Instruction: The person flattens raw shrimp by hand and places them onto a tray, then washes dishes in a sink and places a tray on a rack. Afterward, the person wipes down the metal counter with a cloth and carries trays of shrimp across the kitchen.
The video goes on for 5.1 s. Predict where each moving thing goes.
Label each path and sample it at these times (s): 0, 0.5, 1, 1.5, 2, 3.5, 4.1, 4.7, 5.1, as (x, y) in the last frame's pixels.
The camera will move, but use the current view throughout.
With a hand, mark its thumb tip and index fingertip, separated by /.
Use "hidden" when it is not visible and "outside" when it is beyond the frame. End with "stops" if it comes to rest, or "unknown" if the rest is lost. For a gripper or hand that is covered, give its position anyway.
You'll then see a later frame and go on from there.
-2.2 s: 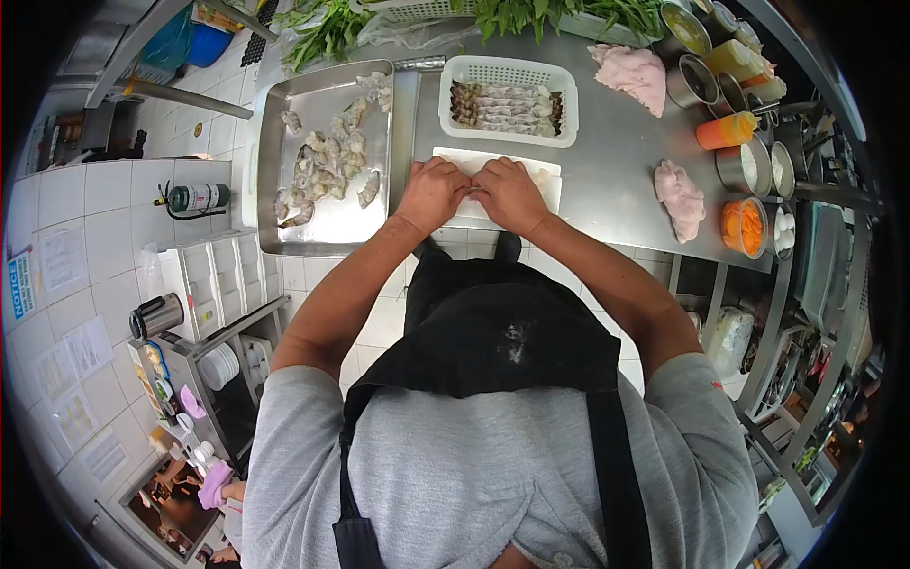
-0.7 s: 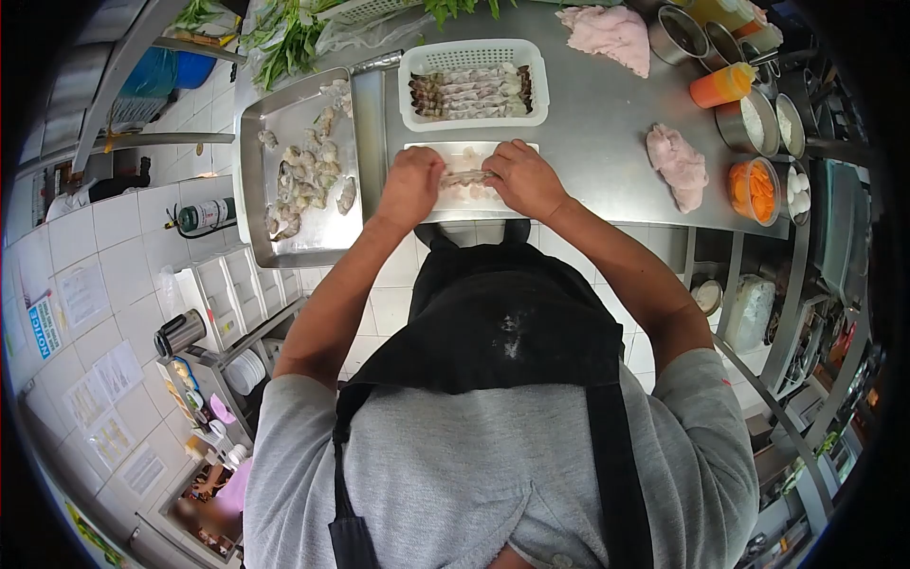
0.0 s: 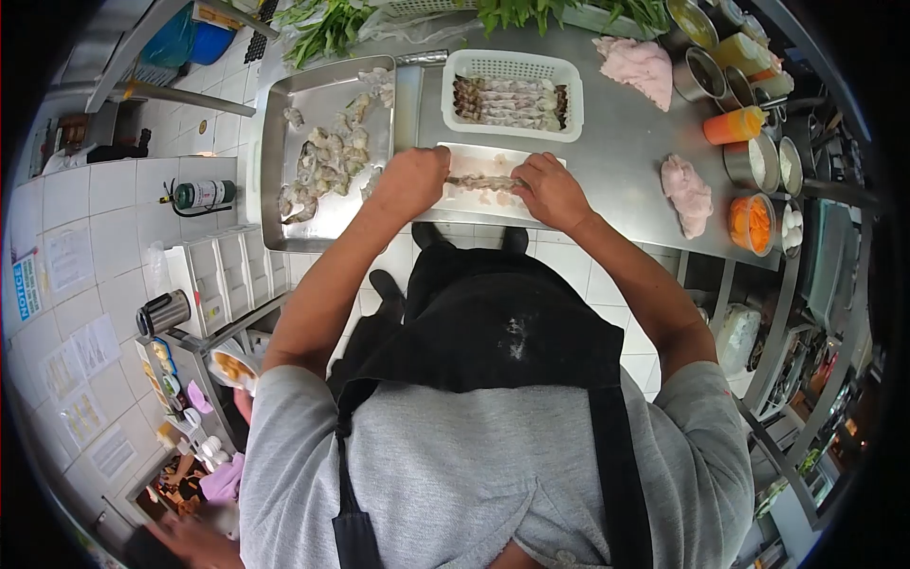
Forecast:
white perforated plastic basket: (512, 97) (512, 97) (512, 97) (512, 97) (512, 97) (512, 97) (514, 97) (543, 85) (518, 99)
raw tail-on shrimp: (482, 182) (475, 180) (477, 183) (482, 180) (467, 182) (507, 81) hidden hidden hidden
left hand: (436, 171)/(432, 171) (155, 140)/(160, 131) (117, 220)/(118, 209) (247, 207)/(246, 201) (430, 200)/(435, 175) (472, 84)/(490, 77) (478, 57)/(481, 49) (541, 156)/(535, 164) (384, 132)/(398, 130)
right hand: (520, 189)/(519, 179) (513, 181)/(516, 180) (507, 181)/(506, 179) (511, 184)/(511, 174) (506, 186)/(505, 172) (539, 92)/(530, 83) (503, 93)/(493, 82) (594, 132)/(610, 136) (574, 105)/(580, 92)

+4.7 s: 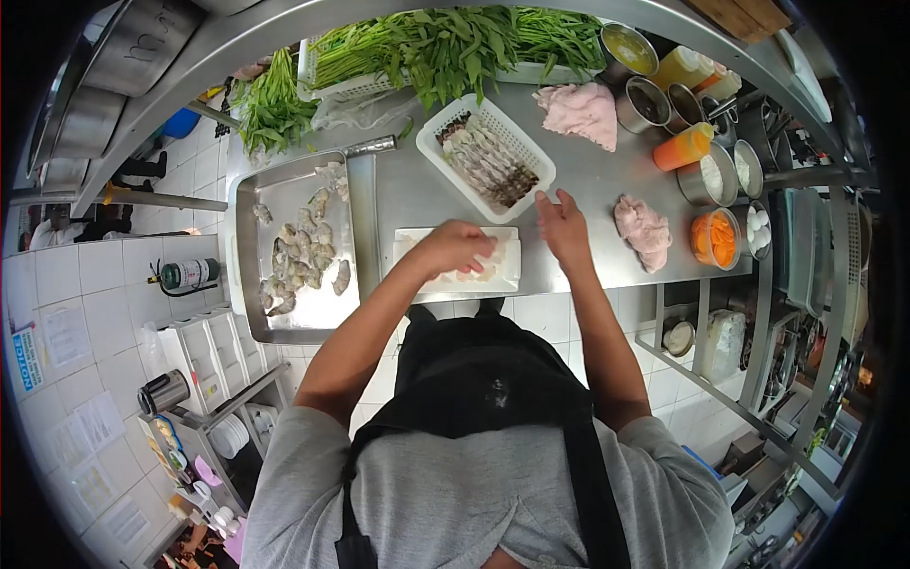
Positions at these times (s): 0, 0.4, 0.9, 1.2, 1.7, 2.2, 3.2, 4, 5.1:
white perforated plastic basket: (486, 158) (466, 172) (441, 175) stops
raw tail-on shrimp: hidden hidden hidden (258, 302) (246, 304) (447, 265) (452, 266) (445, 267) (420, 273)
left hand: (488, 235)/(485, 241) (339, 244)/(353, 237) (277, 288)/(262, 277) (289, 307)/(279, 306) (241, 300)/(252, 288) (441, 269)/(439, 253) (465, 269)/(465, 267) (441, 269)/(441, 264) (420, 272)/(419, 270)
right hand: (539, 197)/(557, 194) (518, 171)/(524, 155) (465, 169)/(478, 132) (420, 227)/(411, 188) (390, 280)/(379, 243) (468, 266)/(463, 249) (484, 265)/(479, 262) (464, 272)/(467, 267) (432, 273)/(434, 269)

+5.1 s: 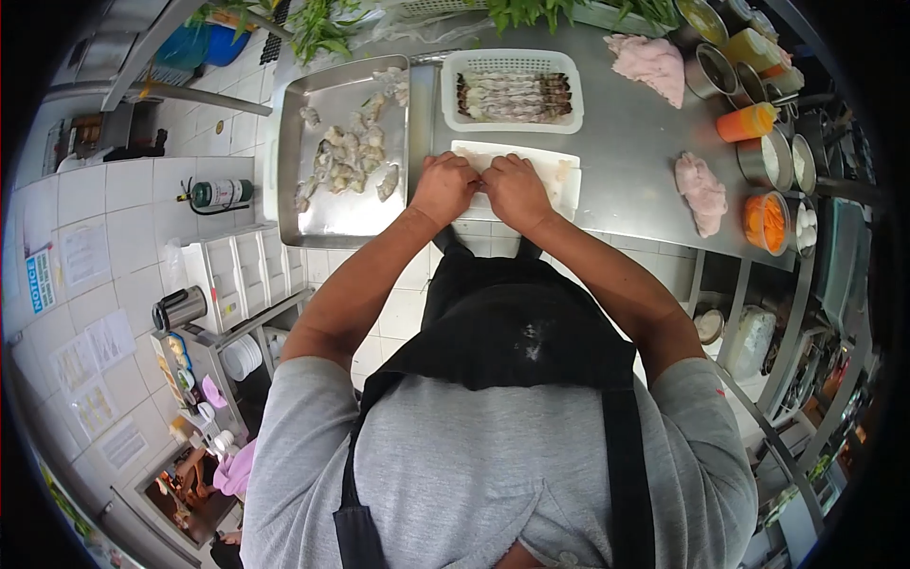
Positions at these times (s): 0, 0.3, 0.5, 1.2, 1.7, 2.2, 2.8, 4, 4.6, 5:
raw tail-on shrimp: (476, 182) (487, 183) (514, 184) (517, 183) (508, 116) (507, 110) (485, 112) (485, 112) hidden hidden
raw tail-on shrimp: hidden hidden hidden hidden hidden hidden hidden (297, 175) (506, 173) (515, 179)
left hand: (474, 185)/(473, 183) (475, 189)/(476, 179) (514, 194)/(511, 175) (506, 189)/(507, 173) (465, 119)/(466, 113) (459, 117)/(467, 115) (270, 125)/(270, 117) (284, 171)/(296, 161) (495, 184)/(496, 168) (517, 187)/(519, 173)
right hand: (487, 187)/(489, 183) (503, 190)/(504, 180) (540, 192)/(538, 179) (538, 190)/(538, 182) (550, 123)/(547, 117) (551, 113)/(545, 117) (513, 96)/(506, 93) (458, 167)/(449, 153) (526, 184)/(525, 170) (532, 185)/(529, 175)

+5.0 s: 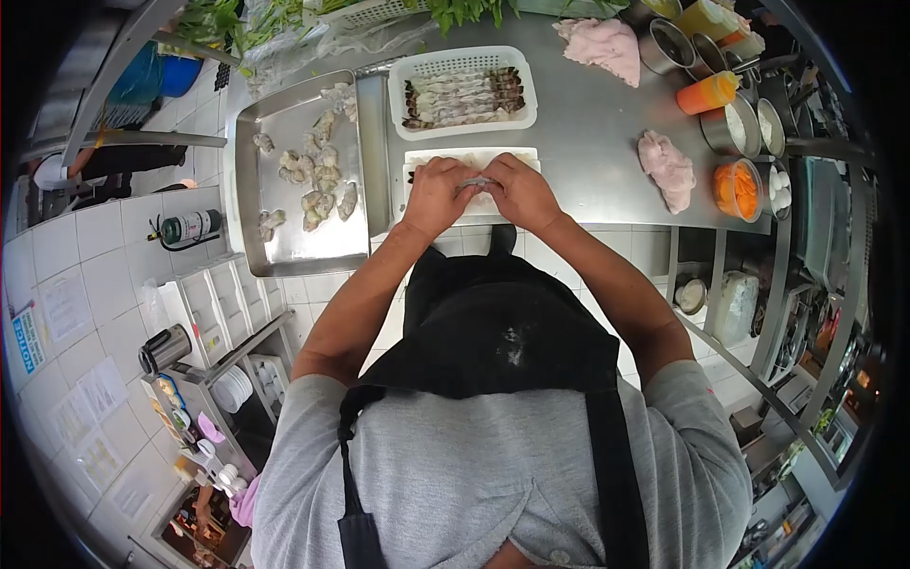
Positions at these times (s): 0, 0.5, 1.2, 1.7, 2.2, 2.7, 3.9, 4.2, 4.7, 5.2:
raw tail-on shrimp: (473, 182) (465, 184) (468, 184) (465, 185) (459, 180) (451, 182) (442, 186) (454, 185) (460, 182) (479, 181)
left hand: (476, 190)/(476, 175) (475, 188)/(474, 183) (485, 188)/(481, 184) (460, 192)/(460, 183) (456, 189)/(454, 185) (448, 187)/(447, 183) (433, 187)/(431, 186) (434, 188)/(438, 184) (456, 190)/(459, 182) (489, 189)/(488, 177)
right hand: (491, 185)/(487, 176) (495, 187)/(489, 183) (498, 185)/(494, 183) (478, 186)/(477, 181) (473, 184)/(474, 184) (462, 186)/(464, 183) (454, 186)/(452, 184) (472, 189)/(471, 179) (473, 190)/(470, 181) (501, 181)/(499, 176)

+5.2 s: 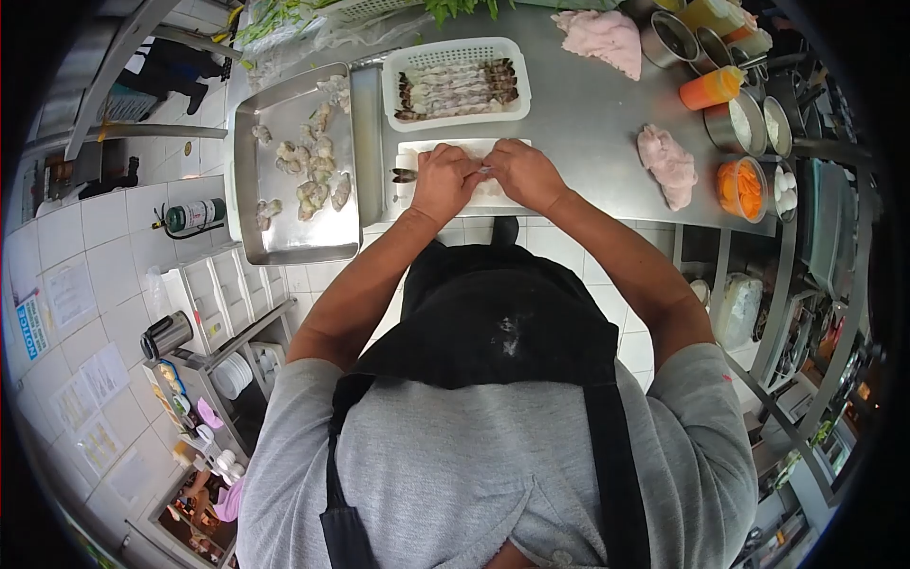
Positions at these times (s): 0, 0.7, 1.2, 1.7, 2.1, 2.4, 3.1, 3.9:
raw tail-on shrimp: (471, 172) (439, 172) (448, 160) (444, 93) hidden hidden hidden hidden
left hand: (481, 180)/(480, 169) (419, 179)/(420, 172) (413, 165)/(414, 161) (412, 111)/(417, 108) (276, 151)/(254, 140) (249, 267)/(247, 274) (279, 152)/(273, 140) (277, 209)/(260, 184)
right hand: (493, 173)/(491, 167) (461, 173)/(463, 172) (488, 165)/(482, 156) (486, 93)/(478, 93) (488, 82)/(484, 71) (334, 150)/(327, 138) (329, 132)/(327, 121) (298, 127)/(289, 115)

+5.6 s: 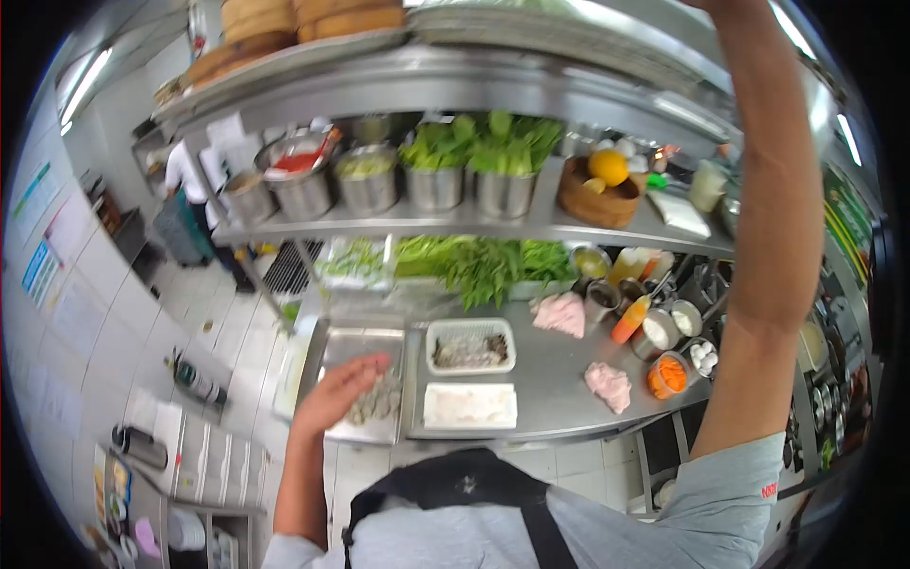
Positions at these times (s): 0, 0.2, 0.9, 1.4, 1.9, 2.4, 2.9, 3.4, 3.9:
small steel bowl: hidden (334, 210) (357, 391) (320, 351) (289, 342) (267, 344) (255, 367) (248, 344) (252, 352)
handful of peeled shrimp: hidden hidden hidden (313, 345) (286, 345) hidden hidden hidden hidden
left hand: (373, 374)/(385, 363) (276, 338)/(347, 324) (318, 381)/(345, 377) (293, 334)/(318, 343) (262, 328)/(285, 334) (241, 333)/(264, 335) (244, 372)/(245, 366) (245, 352)/(244, 348) (248, 369)/(252, 369)
right hand: outside (368, 206)/(391, 179) (339, 436)/(346, 405) (306, 315)/(304, 332) (337, 360)/(348, 367) (272, 353)/(269, 349) (339, 387)/(343, 377) (347, 379)/(353, 360) (527, 412)/(546, 402)

